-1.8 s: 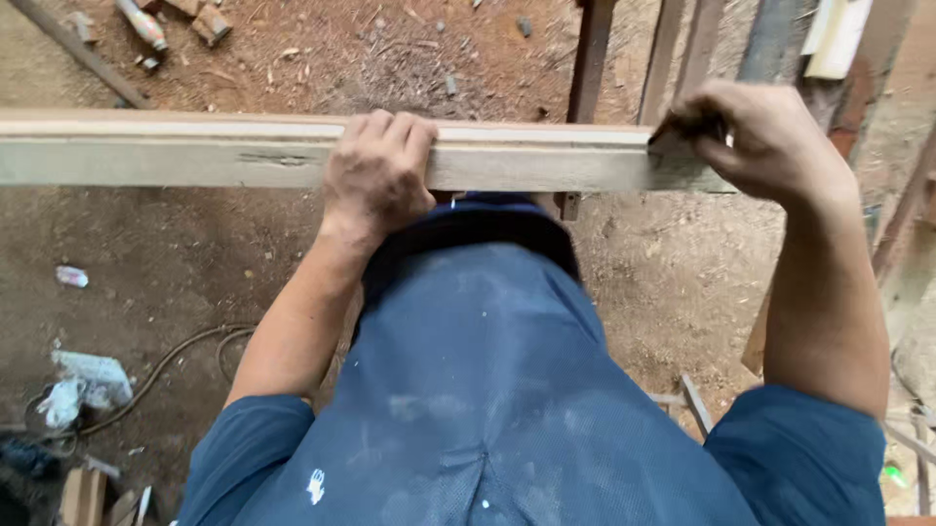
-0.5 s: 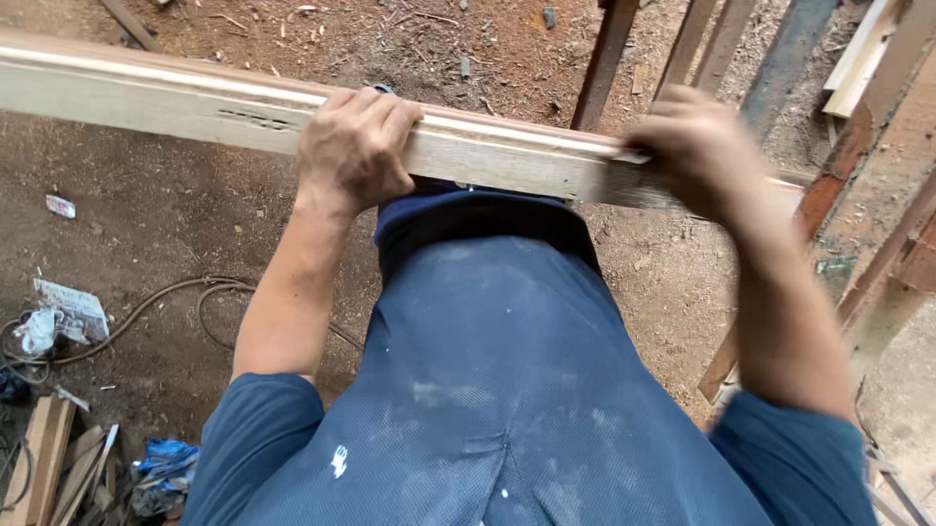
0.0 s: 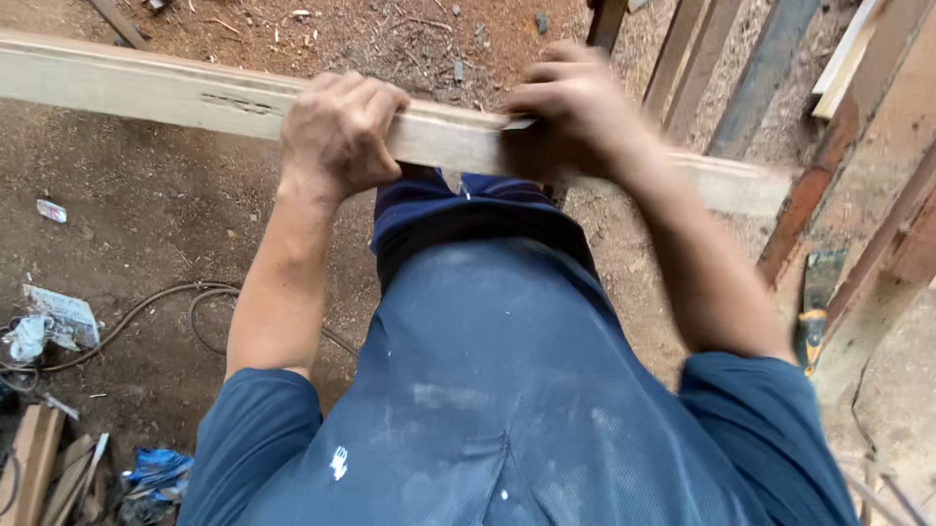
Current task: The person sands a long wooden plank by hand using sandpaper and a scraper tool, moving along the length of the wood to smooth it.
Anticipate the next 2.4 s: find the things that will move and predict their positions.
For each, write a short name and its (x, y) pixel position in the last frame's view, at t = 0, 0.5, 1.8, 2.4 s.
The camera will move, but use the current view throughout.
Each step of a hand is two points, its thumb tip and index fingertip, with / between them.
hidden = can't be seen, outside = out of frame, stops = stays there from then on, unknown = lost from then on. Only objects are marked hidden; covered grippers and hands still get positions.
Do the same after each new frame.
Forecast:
long wooden plank: (256, 102) (272, 109) (235, 108) (235, 105)
folded piece of sandpaper: (519, 134) (532, 133) (565, 113) (581, 125)
left hand: (381, 103)/(396, 101) (380, 102)/(392, 102) (363, 107)/(376, 110) (359, 103)/(369, 107)
right hand: (537, 117)/(526, 113) (547, 105)/(539, 108) (554, 109)/(556, 110) (555, 116)/(572, 115)

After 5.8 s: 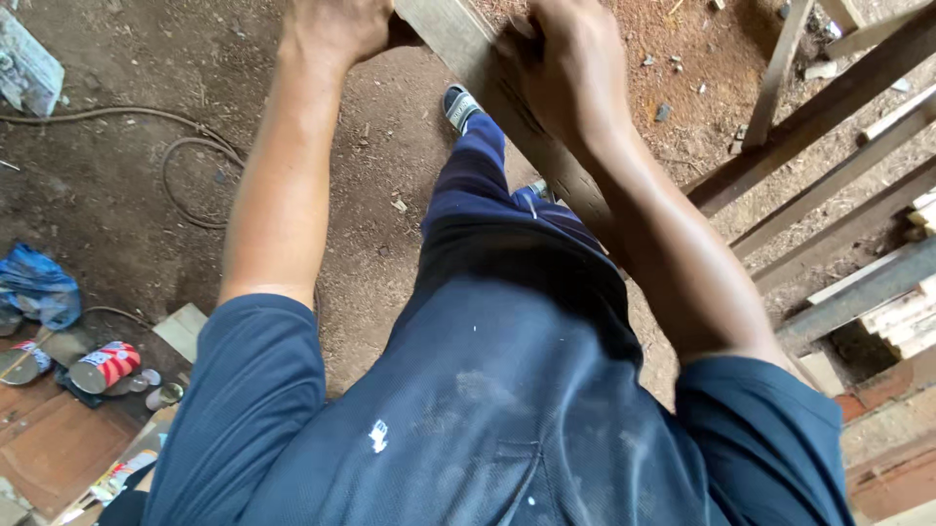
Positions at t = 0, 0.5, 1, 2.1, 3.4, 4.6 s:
long wooden plank: hidden hidden hidden (499, 175) (461, 181) (407, 178)
folded piece of sandpaper: (519, 37) (512, 99) (570, 171) (518, 158) (583, 232) (472, 177)
right hand: (517, 51)/(546, 45) (502, 96)/(542, 98) (550, 156)/(585, 162) (508, 147)/(527, 147) (561, 218)/(596, 227) (469, 164)/(482, 183)

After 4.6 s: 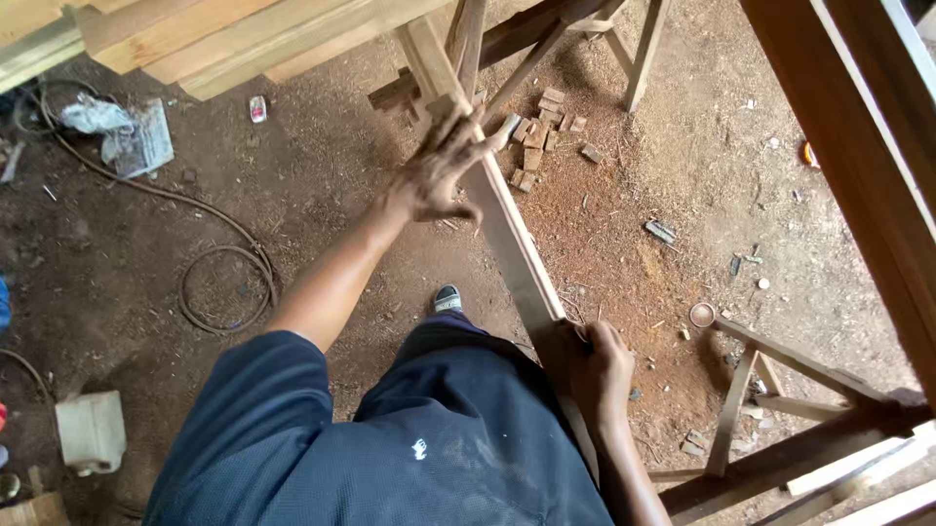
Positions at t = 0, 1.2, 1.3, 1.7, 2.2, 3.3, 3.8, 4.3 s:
long wooden plank: (538, 314) (522, 285) (522, 279) (535, 294) (518, 282) (536, 284) (593, 371) (603, 443)
folded piece of sandpaper: (575, 335) (533, 254) (527, 239) (560, 273) (500, 183) (549, 241) (632, 410) (652, 411)
left hand: (485, 217)/(497, 132) (459, 132)/(473, 148) (463, 126)/(474, 142) (449, 93)/(454, 108) (433, 98)/(446, 109) (456, 87)/(471, 101) (519, 57)/(511, 91) (541, 56)/(523, 93)
right hand: (577, 325)/(581, 343) (527, 251)/(533, 263) (521, 234)/(530, 240) (551, 273)/(549, 263) (493, 188)/(499, 190) (543, 234)/(547, 231) (637, 403)/(640, 421) (655, 415)/(660, 418)

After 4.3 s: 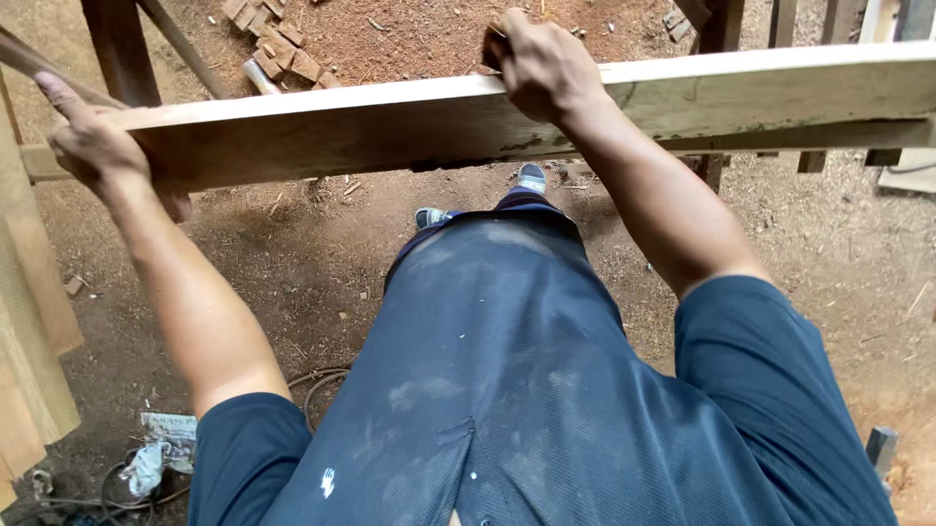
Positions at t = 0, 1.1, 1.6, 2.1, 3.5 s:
long wooden plank: (534, 117) (513, 125) (523, 129) (584, 138) (509, 121)
folded piece of sandpaper: (494, 47) (506, 58) (508, 53) (510, 55) (388, 136)
left hand: (39, 94)/(110, 120) (372, 179)/(318, 84) (360, 184)/(314, 97) (355, 185)/(326, 80) (409, 137)/(406, 128)
right hand: (496, 44)/(505, 38) (503, 48)/(518, 43) (503, 49)/(524, 42) (514, 47)/(526, 63) (876, 220)/outside

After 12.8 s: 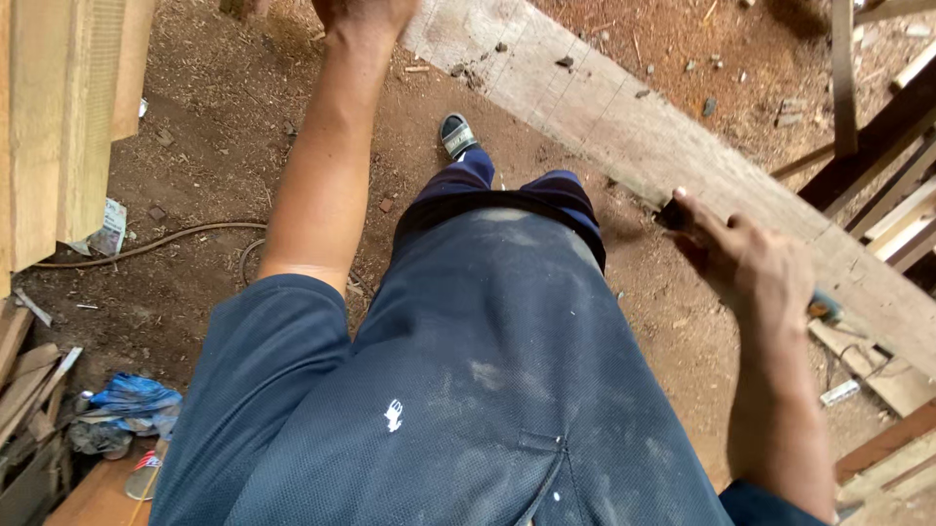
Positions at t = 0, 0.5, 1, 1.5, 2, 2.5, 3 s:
long wooden plank: hidden hidden (687, 188) (716, 199) (713, 200) (720, 204) (705, 196)
folded piece of sandpaper: hidden hidden hidden outside outside outside (602, 83)
scraper with blue and orange handle: (739, 260) (563, 159) (646, 188) (806, 260) (773, 182) (557, 130) (866, 267)
right hand: (682, 241)/(689, 206) (494, 151)/(503, 89) (593, 188)/(602, 148) (754, 229)/(779, 186) (676, 156)/(696, 105) (514, 131)/(530, 69) (867, 244)/(874, 222)

